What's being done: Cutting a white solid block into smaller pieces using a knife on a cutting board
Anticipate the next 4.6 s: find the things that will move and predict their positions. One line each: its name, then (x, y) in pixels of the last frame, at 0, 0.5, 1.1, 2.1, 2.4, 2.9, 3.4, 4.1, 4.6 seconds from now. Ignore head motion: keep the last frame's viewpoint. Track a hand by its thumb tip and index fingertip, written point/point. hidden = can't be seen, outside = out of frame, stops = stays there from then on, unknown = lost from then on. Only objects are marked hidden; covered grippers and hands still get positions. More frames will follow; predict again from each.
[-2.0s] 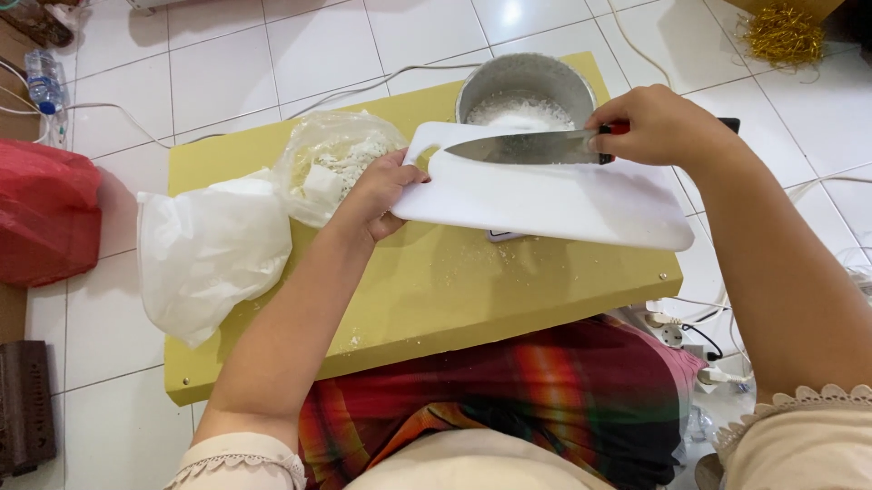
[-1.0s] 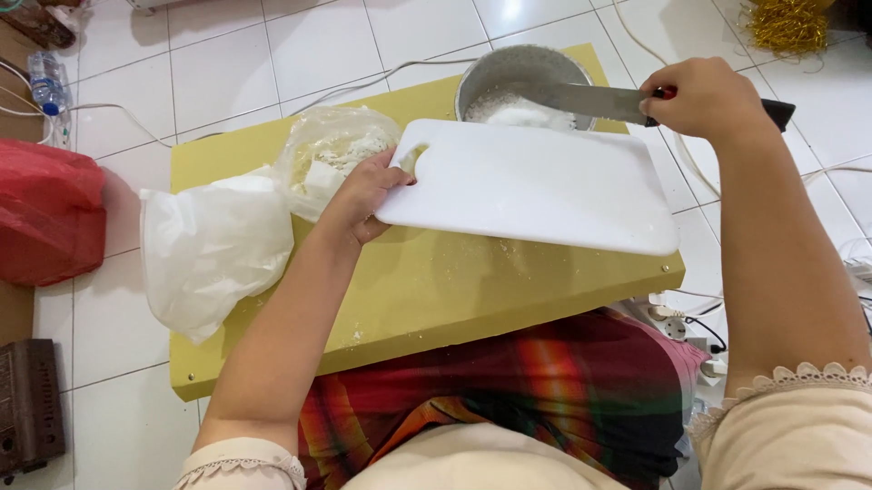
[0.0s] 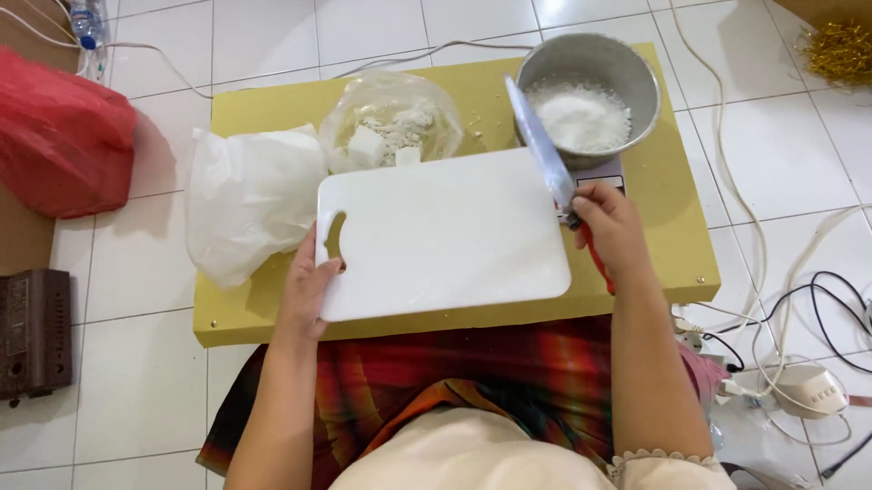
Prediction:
white plastic cutting board: (441, 234) (421, 268) (433, 256) (435, 243) stops
kitchen knife with red and black handle: (560, 191) (502, 239) (510, 233) (472, 245) (466, 245) (453, 240) (453, 240) (453, 240) (452, 254)
white solid block: (407, 158) (407, 158) (407, 158) (407, 158) (407, 158) (419, 153) (420, 150) (380, 228) (370, 240)
left hand: (341, 262)/(323, 224) (333, 293)/(313, 261) (341, 275)/(320, 248) (348, 268)/(341, 235) (351, 261)/(340, 225) (419, 162)/(417, 141) (420, 166)/(413, 151) (393, 237)/(376, 208) (382, 244)/(363, 228)
right hand: (578, 202)/(573, 197) (519, 240)/(520, 236) (527, 234)/(534, 233) (487, 246)/(485, 245) (483, 256)/(482, 248) (442, 157)/(436, 138) (432, 172)/(429, 141) (451, 246)/(444, 206) (491, 262)/(484, 238)

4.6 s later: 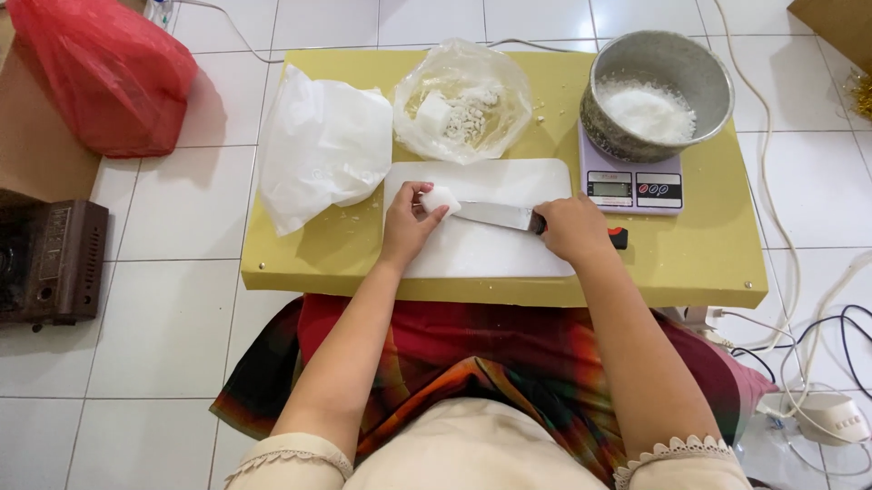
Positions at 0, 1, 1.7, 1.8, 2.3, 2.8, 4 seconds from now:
kitchen knife with red and black handle: (520, 218) (514, 210) (529, 192) (539, 185) (525, 197) (500, 205) (507, 188)
white solid block: (439, 200) (437, 204) (443, 201) (444, 200) (457, 195) (463, 191) (518, 166)
left hand: (447, 207)/(428, 191) (449, 214)/(432, 198) (447, 210)/(435, 194) (446, 208)/(435, 193) (454, 200)/(446, 198) (460, 208)/(451, 200) (462, 195)/(464, 167)
right hand: (549, 234)/(542, 212) (556, 218)/(545, 207) (570, 210)/(549, 191) (574, 194)/(555, 185) (534, 228)/(537, 221) (517, 229)/(521, 228) (527, 201)/(517, 197)

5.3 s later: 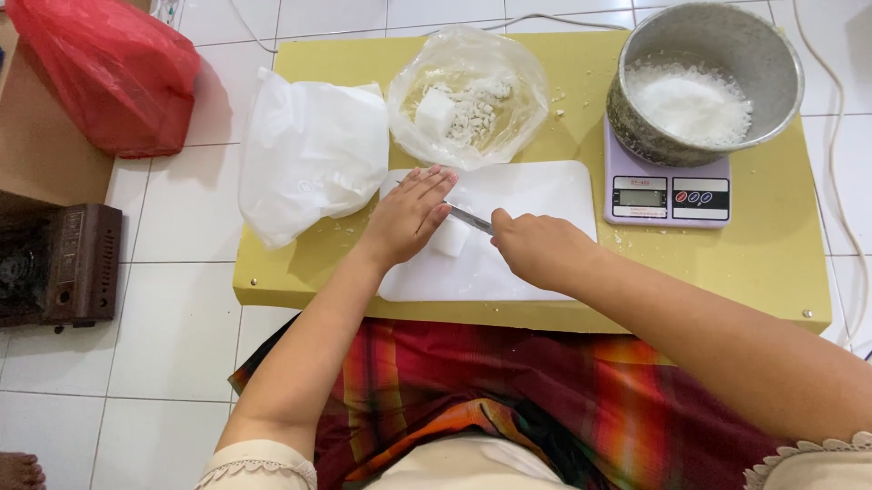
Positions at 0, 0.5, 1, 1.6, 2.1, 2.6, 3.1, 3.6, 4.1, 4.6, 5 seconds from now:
kitchen knife with red and black handle: (484, 226) (482, 231) (484, 227) (484, 204) (487, 201) (480, 205) (480, 209) (476, 213) (476, 214) (485, 214) (494, 210)
left hand: (451, 209)/(458, 182) (457, 216)/(454, 187) (462, 265)/(461, 183) (482, 245)/(452, 190) (478, 236)/(454, 182) (456, 226)/(444, 189) (459, 240)/(441, 189) (458, 241)/(440, 190) (460, 244)/(440, 189) (463, 246)/(444, 184) (445, 222)/(442, 176)
right hand: (509, 237)/(512, 238) (508, 247)/(508, 247) (500, 234)/(508, 235) (505, 204)/(500, 196) (505, 201)/(501, 191) (496, 202)/(492, 195) (496, 209)/(492, 200) (494, 212)/(488, 205) (494, 216)/(489, 208) (501, 226)/(503, 216) (514, 216)/(526, 213)

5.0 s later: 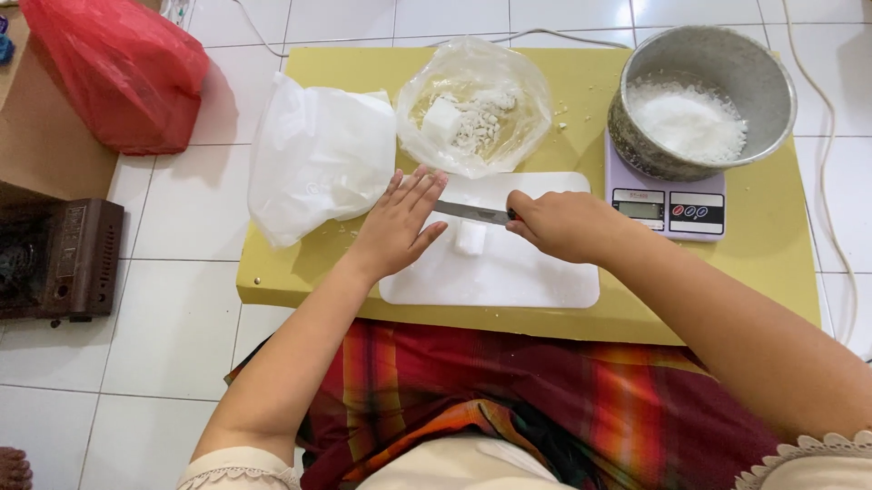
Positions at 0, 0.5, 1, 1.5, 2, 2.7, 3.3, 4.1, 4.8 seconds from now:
kitchen knife with red and black handle: (497, 216) (507, 224) (503, 228) (501, 230) (495, 228) (495, 235) (496, 223) (498, 231) (495, 237)
left hand: (449, 226)/(447, 182) (450, 234)/(448, 198) (452, 236)/(444, 201) (447, 231)/(443, 201) (439, 233)/(437, 202) (441, 233)/(438, 198) (441, 219)/(438, 189) (445, 218)/(447, 192) (442, 223)/(445, 202)
right hand: (517, 222)/(528, 220) (528, 230)/(542, 229) (521, 234)/(534, 232) (521, 236)/(532, 234) (511, 233)/(521, 233) (509, 243)/(519, 240) (511, 232)/(527, 230) (516, 238)/(531, 240) (511, 242)/(522, 241)

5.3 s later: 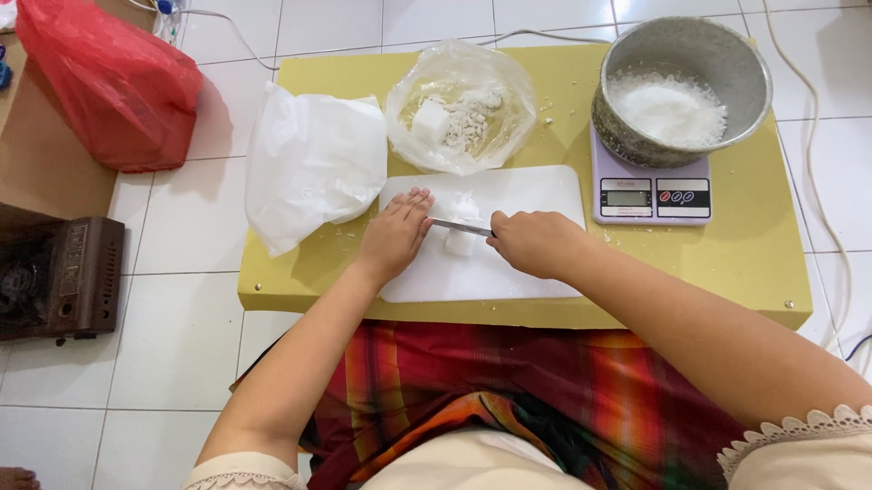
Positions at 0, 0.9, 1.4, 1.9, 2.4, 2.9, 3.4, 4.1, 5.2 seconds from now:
kitchen knife with red and black handle: (485, 233) (482, 232) (483, 232) (484, 234) (489, 224) (512, 208) (503, 213) stops
white solid block: (459, 242) (459, 242) (459, 242) (459, 242) (460, 242) (450, 247) (460, 196) (473, 139) (469, 141)
left hand: (433, 219)/(434, 201) (430, 218)/(428, 200) (432, 218)/(431, 197) (431, 219)/(432, 193) (461, 260)/(454, 236) (449, 262)/(441, 241) (465, 211)/(451, 183) (459, 162)/(465, 145) (462, 237)/(461, 220)
right hand: (500, 237)/(509, 237) (492, 237)/(503, 237) (491, 238)/(504, 240) (490, 241)/(504, 241) (500, 232)/(518, 239) (530, 233)/(539, 208) (476, 223)/(466, 180) (482, 150)/(482, 128) (531, 234)/(511, 215)

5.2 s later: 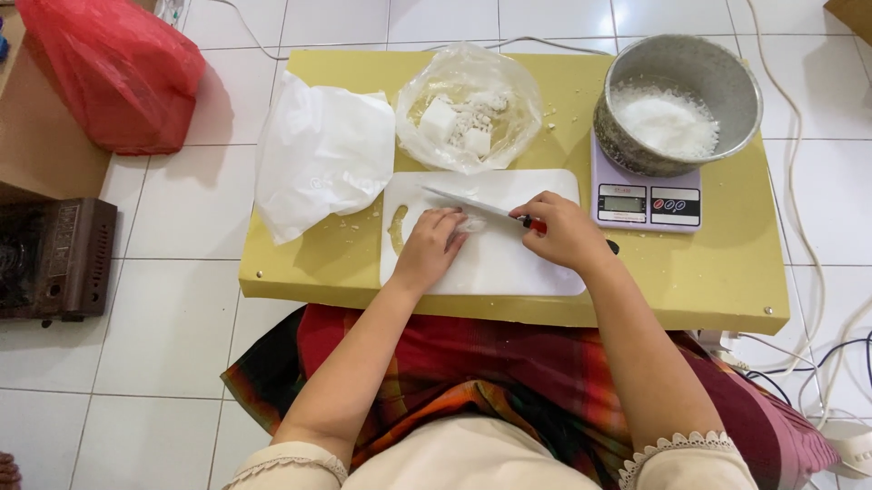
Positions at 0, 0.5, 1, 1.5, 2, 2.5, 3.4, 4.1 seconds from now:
kitchen knife with red and black handle: (512, 218) (513, 216) (510, 209) (501, 209) (499, 201) (499, 198) (497, 200) (493, 224)
left hand: (465, 235)/(466, 218) (467, 239)/(462, 220) (447, 227)/(450, 198) (457, 239)/(451, 198) (450, 231)/(445, 193) (455, 231)/(447, 189) (456, 229)/(445, 186) (430, 210)/(442, 188)
right hand: (534, 235)/(516, 216) (536, 235)/(517, 217) (529, 215)/(512, 210) (520, 212)/(511, 202) (517, 204)/(515, 200) (513, 201)/(511, 196) (511, 203)/(507, 198) (512, 232)/(512, 231)

